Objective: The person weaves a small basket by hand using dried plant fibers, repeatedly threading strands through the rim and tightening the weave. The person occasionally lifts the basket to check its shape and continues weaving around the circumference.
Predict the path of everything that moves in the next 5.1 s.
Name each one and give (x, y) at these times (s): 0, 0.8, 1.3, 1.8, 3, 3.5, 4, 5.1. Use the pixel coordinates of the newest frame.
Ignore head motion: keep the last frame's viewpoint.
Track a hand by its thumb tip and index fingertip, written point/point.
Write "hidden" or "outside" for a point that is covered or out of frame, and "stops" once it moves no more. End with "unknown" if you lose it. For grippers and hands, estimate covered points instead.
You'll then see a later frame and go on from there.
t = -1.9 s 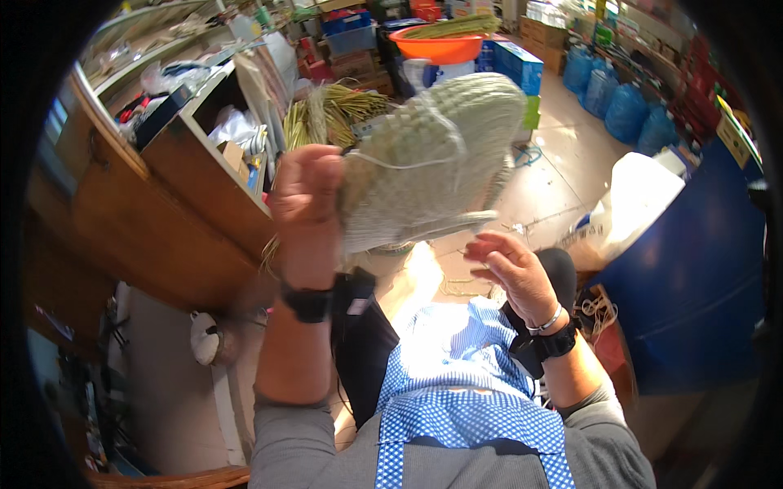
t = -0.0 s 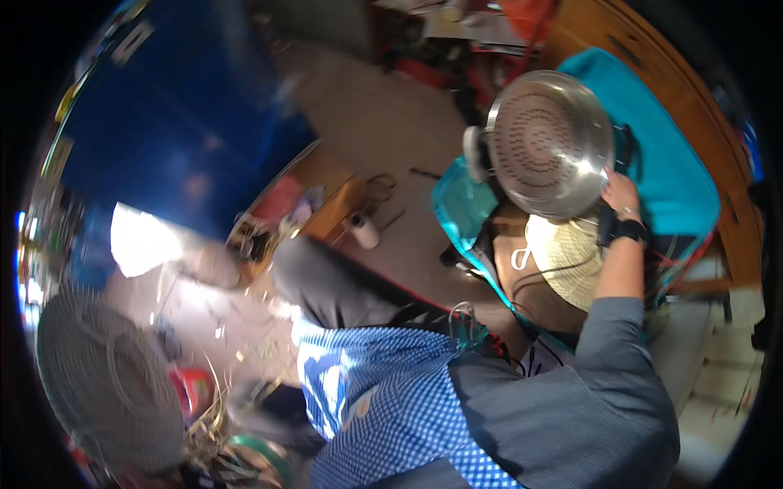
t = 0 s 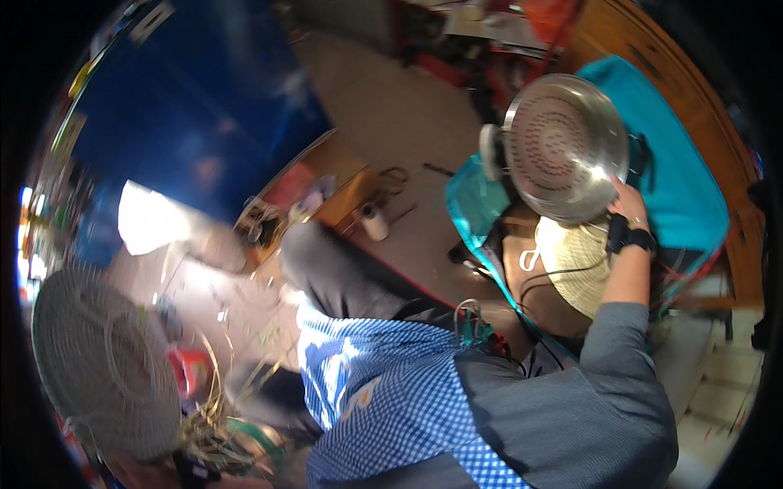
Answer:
woven straw lid with loop handles: (105, 364) (119, 312) (194, 282) (246, 214) (265, 210) (247, 215) (234, 219) (258, 223)
steel steamer pot: (565, 149) (264, 181) (275, 209) (261, 233) stops
left hand: (119, 433)/(99, 431) (108, 394)/(106, 368) (149, 338)/(163, 314) (200, 262)/(198, 251) (208, 228)/(214, 244) (227, 281)/(227, 277) (223, 264)/(221, 265) (264, 309)/(253, 293)
right hand: (612, 177)/(616, 185) (325, 131)/(338, 138) (301, 182)/(318, 188) (270, 155)/(276, 154) (283, 160)/(288, 154) (234, 185)/(232, 164) (227, 162)/(227, 151) (284, 149)/(281, 140)

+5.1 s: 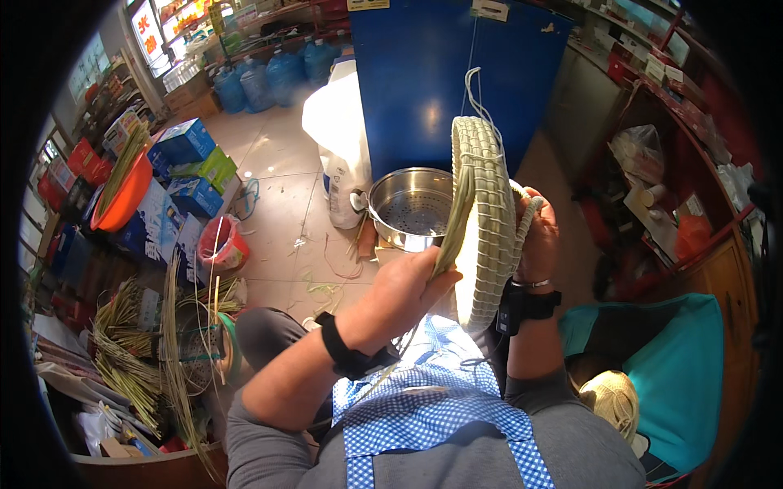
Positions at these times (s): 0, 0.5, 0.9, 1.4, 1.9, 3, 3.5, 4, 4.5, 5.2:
woven straw lid with loop handles: (485, 222) (506, 216) (502, 221) (499, 197) (476, 179) (413, 186) (422, 201) stops
left hand: (454, 275)/(453, 259) (446, 227)/(458, 213) (511, 314)/(512, 291) (502, 285)/(506, 248) (441, 228)/(450, 217) (384, 199)/(392, 190) (400, 215)/(408, 210) (410, 212)/(418, 216) (408, 218)/(410, 237) (387, 221)/(386, 230)
right hand: (528, 199)/(523, 189) (534, 208)/(510, 192) (528, 208)/(505, 194) (517, 191)/(497, 180) (513, 169)/(496, 162) (479, 172)/(476, 182) (478, 193)/(472, 195) (489, 191)/(483, 193) (490, 197)/(494, 200) (476, 200)/(477, 206)

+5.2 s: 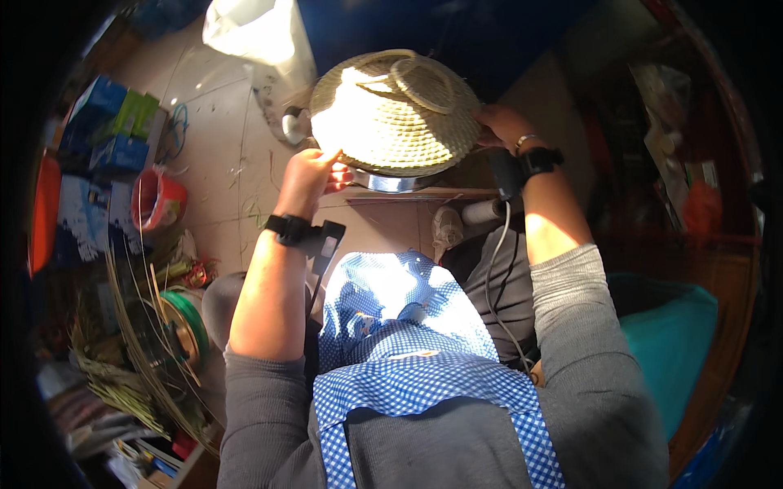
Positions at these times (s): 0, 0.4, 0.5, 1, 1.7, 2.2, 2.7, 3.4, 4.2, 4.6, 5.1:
woven straw lid with loop handles: (395, 114) (393, 116) (389, 119) (365, 123) (358, 125) (356, 128) (370, 135) (386, 124) (407, 131) (394, 139) (401, 118)
steel steamer pot: (394, 156) (390, 153) (386, 145) (362, 139) (357, 136) (357, 138) (372, 140) (350, 62) (368, 61) (364, 63) (343, 62)
left hand: (340, 148)/(341, 160) (325, 153)/(327, 164) (323, 158)/(326, 168) (294, 169)/(298, 171) (289, 168)/(293, 165) (294, 172)/(295, 164) (307, 178)/(308, 171) (306, 187)/(287, 161) (302, 208)/(276, 178) (293, 208)/(269, 186) (311, 195)/(285, 172)
right hand: (470, 109)/(468, 116) (454, 122)/(461, 128) (449, 125)/(454, 129) (418, 147)/(421, 149) (417, 158)/(417, 161) (409, 163)/(416, 165) (440, 124)/(450, 112) (484, 136)/(483, 108) (503, 136)/(501, 106) (500, 137)/(501, 105) (512, 130)/(504, 105)

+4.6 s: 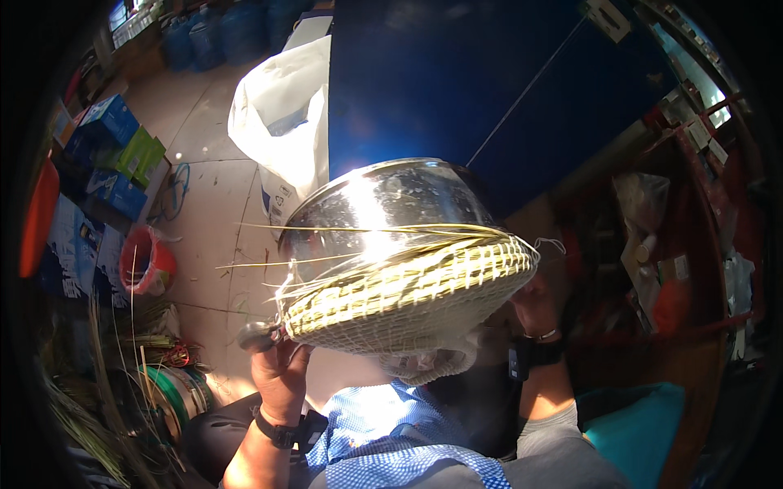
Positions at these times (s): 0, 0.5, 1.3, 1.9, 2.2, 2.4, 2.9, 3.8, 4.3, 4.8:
woven straw lid with loop handles: (410, 300) (418, 278) (391, 279) (372, 298) (366, 300) (366, 303) (358, 296) (345, 288) (326, 299) (315, 317)
steel steamer pot: (391, 214) (373, 207) (371, 308) (368, 337) (364, 346) (368, 347) (390, 346) (399, 271) (370, 243) (353, 245)
left hand: (306, 351)/(285, 328) (329, 347)/(305, 322) (298, 306)/(293, 288) (272, 296)/(279, 287) (261, 291)/(273, 297) (259, 288)/(273, 295) (252, 294)/(269, 291) (244, 298)/(257, 285) (231, 304)/(247, 295) (219, 310)/(237, 297)
right hand: (503, 295)/(507, 262) (514, 287)/(509, 258) (504, 279)/(497, 256) (473, 273)/(459, 273) (456, 270)/(447, 274) (451, 272)/(445, 282) (443, 298)/(440, 281) (430, 332)/(447, 299) (427, 365)/(450, 329) (429, 374)/(454, 341)

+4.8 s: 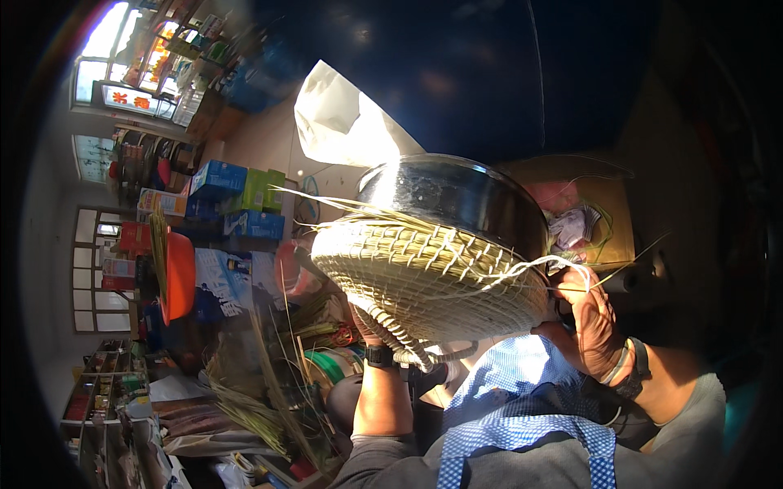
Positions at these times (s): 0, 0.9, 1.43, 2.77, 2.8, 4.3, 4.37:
woven straw lid with loop handles: (428, 281) (442, 288) (444, 259) (508, 207) (507, 207) (511, 218) (512, 217)
steel steamer pot: (450, 205) (443, 204) (463, 179) (515, 260) (514, 260) (498, 275) (498, 275)
left hand: (352, 291)/(371, 276) (343, 298)/(360, 274) (346, 286)/(365, 271) (414, 224)/(425, 211) (413, 223)/(424, 210) (446, 243)/(455, 226) (447, 242)/(456, 227)
right hand: (539, 328)/(555, 290) (549, 303)/(557, 275) (552, 296)/(556, 253) (580, 189)/(579, 192) (581, 190)/(579, 192) (546, 168)/(535, 142) (544, 163)/(530, 140)

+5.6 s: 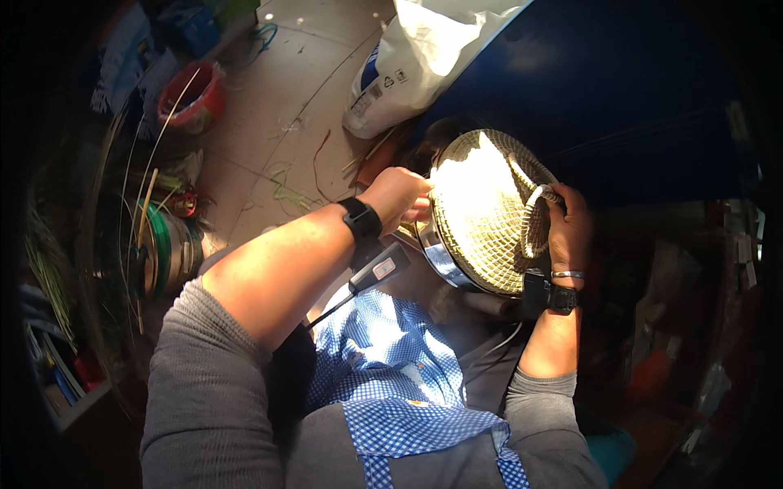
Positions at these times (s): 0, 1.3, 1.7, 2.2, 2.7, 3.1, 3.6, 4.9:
woven straw lid with loop handles: (495, 211) (436, 166) (402, 185) (436, 185) (464, 160) (436, 170) (450, 145) (469, 150)
left hand: (436, 183)/(436, 189) (298, 74)/(354, 89) (269, 78)/(326, 82) (277, 76)/(342, 85) (306, 82)/(360, 86) (280, 99)/(328, 84) (299, 80)/(346, 89) (333, 83)/(361, 88)
right hand: (548, 199)/(552, 187) (517, 282)/(534, 269) (598, 234)/(563, 214) (549, 248)/(531, 209) (559, 228)/(541, 194) (542, 262)/(526, 208) (554, 211)/(534, 187) (561, 200)/(547, 185)

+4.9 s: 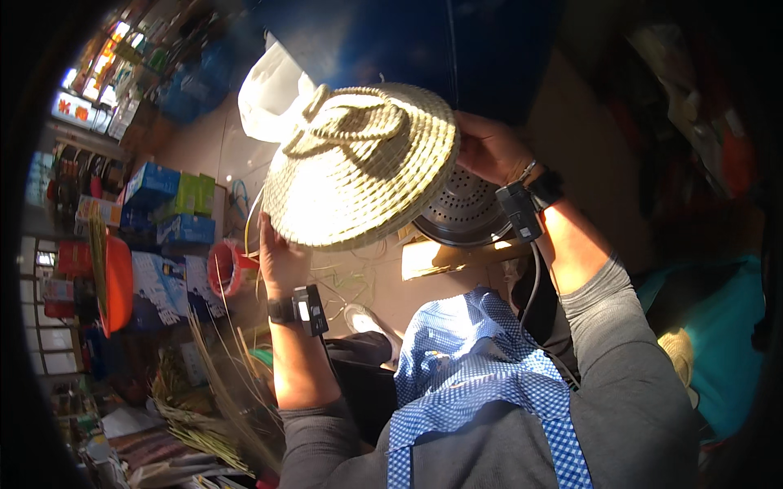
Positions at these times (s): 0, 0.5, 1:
woven straw lid with loop handles: (360, 164) (396, 170) (418, 182)
left hand: (262, 214)/(282, 197) (320, 232)/(339, 214) (316, 232)/(337, 205)
right hand: (458, 112)/(435, 117) (487, 107)/(466, 128) (499, 105)/(468, 129)

